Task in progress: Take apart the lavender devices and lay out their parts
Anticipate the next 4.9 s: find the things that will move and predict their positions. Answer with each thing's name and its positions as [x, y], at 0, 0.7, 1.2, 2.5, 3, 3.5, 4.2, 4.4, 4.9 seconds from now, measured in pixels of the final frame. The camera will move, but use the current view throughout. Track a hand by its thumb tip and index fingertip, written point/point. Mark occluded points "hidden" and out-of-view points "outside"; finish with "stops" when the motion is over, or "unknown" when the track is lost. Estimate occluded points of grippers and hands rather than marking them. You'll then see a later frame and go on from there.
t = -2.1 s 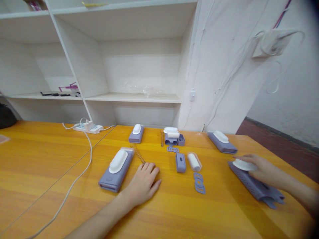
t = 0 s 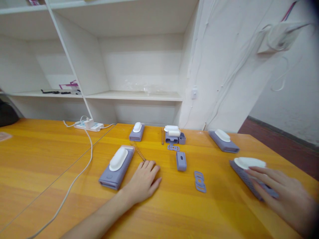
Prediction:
flat lavender slotted plate: [200, 181] [231, 195] [280, 218] stops
lavender end cap: [181, 161] [181, 161] [181, 161] hidden hidden hidden [288, 189] stops
long metal spring: [140, 154] [140, 154] [140, 154] [159, 159] [157, 156] [190, 176] [212, 169] [218, 168] [232, 181]
left hand: [161, 179]/[161, 172] [161, 179]/[161, 173] [161, 178]/[161, 173] [163, 184]/[166, 183] [161, 183]/[164, 170] [174, 205]/[175, 176] [172, 200]/[176, 179] stops

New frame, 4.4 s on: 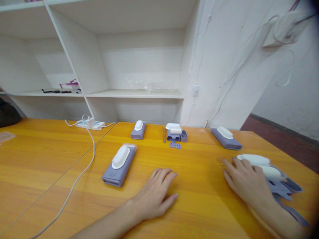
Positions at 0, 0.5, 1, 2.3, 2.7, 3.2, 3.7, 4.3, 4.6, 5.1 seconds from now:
long metal spring: [223, 165] [246, 188] stops
lavender device body: [226, 139] [226, 139] [218, 137] [176, 173] [175, 171] [175, 178] [170, 169] stops
white oval brush pad: [225, 132] [225, 132] [222, 131] [177, 163] [175, 163] [172, 168] [167, 162] stops
clear plastic cover: hidden hidden hidden [189, 159] [192, 164] [193, 180] [208, 172] [199, 164] [196, 165] [196, 165]
left hand: [175, 197]/[179, 176] [175, 197]/[179, 177] [175, 196]/[179, 176] [168, 192]/[175, 174] [166, 184]/[167, 163] [172, 192]/[166, 158] [168, 182]/[160, 155] [166, 179]/[158, 153] [167, 180]/[159, 153] [167, 182]/[160, 152]
right hand: [227, 168]/[224, 161] [226, 134]/[231, 132] [216, 140]/[219, 133] [214, 176]/[209, 171] [197, 182]/[193, 156] [189, 191]/[180, 167] [202, 178]/[199, 164] [197, 171]/[194, 157] [187, 179]/[184, 155] [182, 181]/[182, 163]

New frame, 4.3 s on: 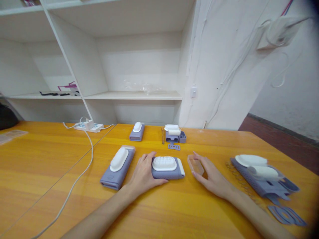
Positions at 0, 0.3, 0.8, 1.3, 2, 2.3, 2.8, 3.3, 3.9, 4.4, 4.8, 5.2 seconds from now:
white oval brush pad: [164, 163] [165, 163] [165, 164] [167, 169] [166, 169] [166, 167] [166, 167] [166, 168] [164, 165] [164, 165] [166, 168] [170, 168]
white lint roller: [181, 167] [182, 168] [182, 170] [185, 177] [184, 177] [183, 173] [184, 174] [185, 174] [187, 168] [192, 162] stops
left hand: [165, 181]/[156, 155] [165, 181]/[157, 154] [166, 183]/[158, 154] [166, 187]/[161, 155] [166, 188]/[159, 159] [165, 186]/[159, 158] [166, 187]/[159, 158] [166, 186]/[159, 160] [165, 183]/[157, 157] [165, 183]/[157, 157] [166, 187]/[160, 158] [166, 178]/[162, 159]
right hand: [195, 172]/[192, 158] [185, 180]/[183, 156] [180, 183]/[181, 165] [182, 189]/[185, 171] [181, 187]/[183, 172] [177, 188]/[183, 170] [177, 189]/[183, 171] [178, 187]/[184, 168] [189, 166]/[189, 156] [191, 158]/[192, 152] [180, 180]/[179, 158] [178, 195]/[177, 163]

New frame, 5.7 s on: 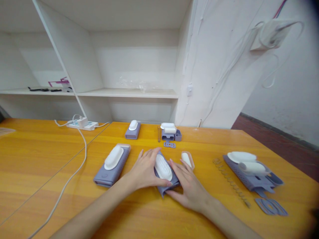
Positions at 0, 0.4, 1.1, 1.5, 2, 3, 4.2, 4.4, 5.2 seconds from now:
lavender device body: [166, 177] [167, 177] [165, 178] [160, 184] [161, 185] [160, 182] [164, 172] [168, 157] [171, 164]
white oval brush pad: [163, 167] [163, 166] [163, 171] [162, 177] [163, 177] [157, 155] [150, 160] stops
lavender end cap: hidden hidden hidden hidden hidden [144, 180] [149, 179] [183, 164] [171, 183]
left hand: [170, 186]/[162, 149] [168, 178]/[166, 155] [161, 182]/[166, 166] [155, 191]/[165, 171] [156, 191]/[164, 173] [154, 163]/[155, 151] [170, 150]/[168, 155] [159, 138]/[157, 140] [179, 147]/[169, 137]
right hand: [170, 191]/[170, 162] [171, 191]/[168, 168] [174, 192]/[172, 164] [178, 197]/[170, 167] [179, 198]/[170, 168] [175, 197]/[171, 167] [181, 167]/[178, 158] [182, 166]/[181, 156] [169, 184]/[167, 173]

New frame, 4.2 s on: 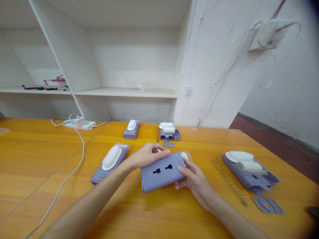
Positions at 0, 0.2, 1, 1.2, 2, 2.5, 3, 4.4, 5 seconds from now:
lavender device body: [162, 172] [166, 157] [170, 164] [169, 164] [170, 163] [172, 160] [173, 159] [157, 183] [156, 181]
lavender end cap: [147, 179] [181, 164] [170, 183] [169, 183] [173, 181] [174, 179] [176, 176] [187, 163] [183, 164]
left hand: [168, 150]/[167, 154] [158, 138]/[155, 140] [178, 146]/[167, 137] [175, 144]/[164, 137] [172, 142]/[163, 140] [176, 140]/[168, 137] [176, 138]/[168, 135] [174, 170]/[167, 162] [171, 170]/[165, 158]
right hand: [180, 166]/[177, 158] [181, 165]/[180, 156] [167, 184]/[166, 173] [171, 180]/[168, 173] [171, 179]/[168, 173] [173, 179]/[169, 171] [173, 175]/[170, 166] [183, 164]/[185, 155] [179, 167]/[181, 158]

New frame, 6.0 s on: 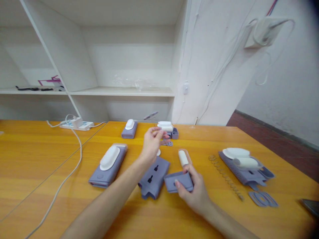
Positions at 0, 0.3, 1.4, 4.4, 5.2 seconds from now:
lavender device body: [154, 177] [154, 177] [154, 177] [211, 134] [214, 133]
lavender end cap: [178, 183] [178, 178] [166, 165] stops
long metal spring: [156, 128] [155, 130] [152, 151] hidden hidden
flat lavender slotted plate: [151, 116] [159, 118] [188, 157] [171, 151] hidden
left hand: [167, 132]/[162, 131] [160, 133]/[155, 128] [154, 146]/[150, 146] [156, 155]/[158, 146] [151, 142]/[150, 133]
right hand: [175, 180]/[183, 177] [173, 177]/[178, 176] [183, 162]/[186, 143] [210, 130]/[210, 129] [155, 158]/[150, 150]

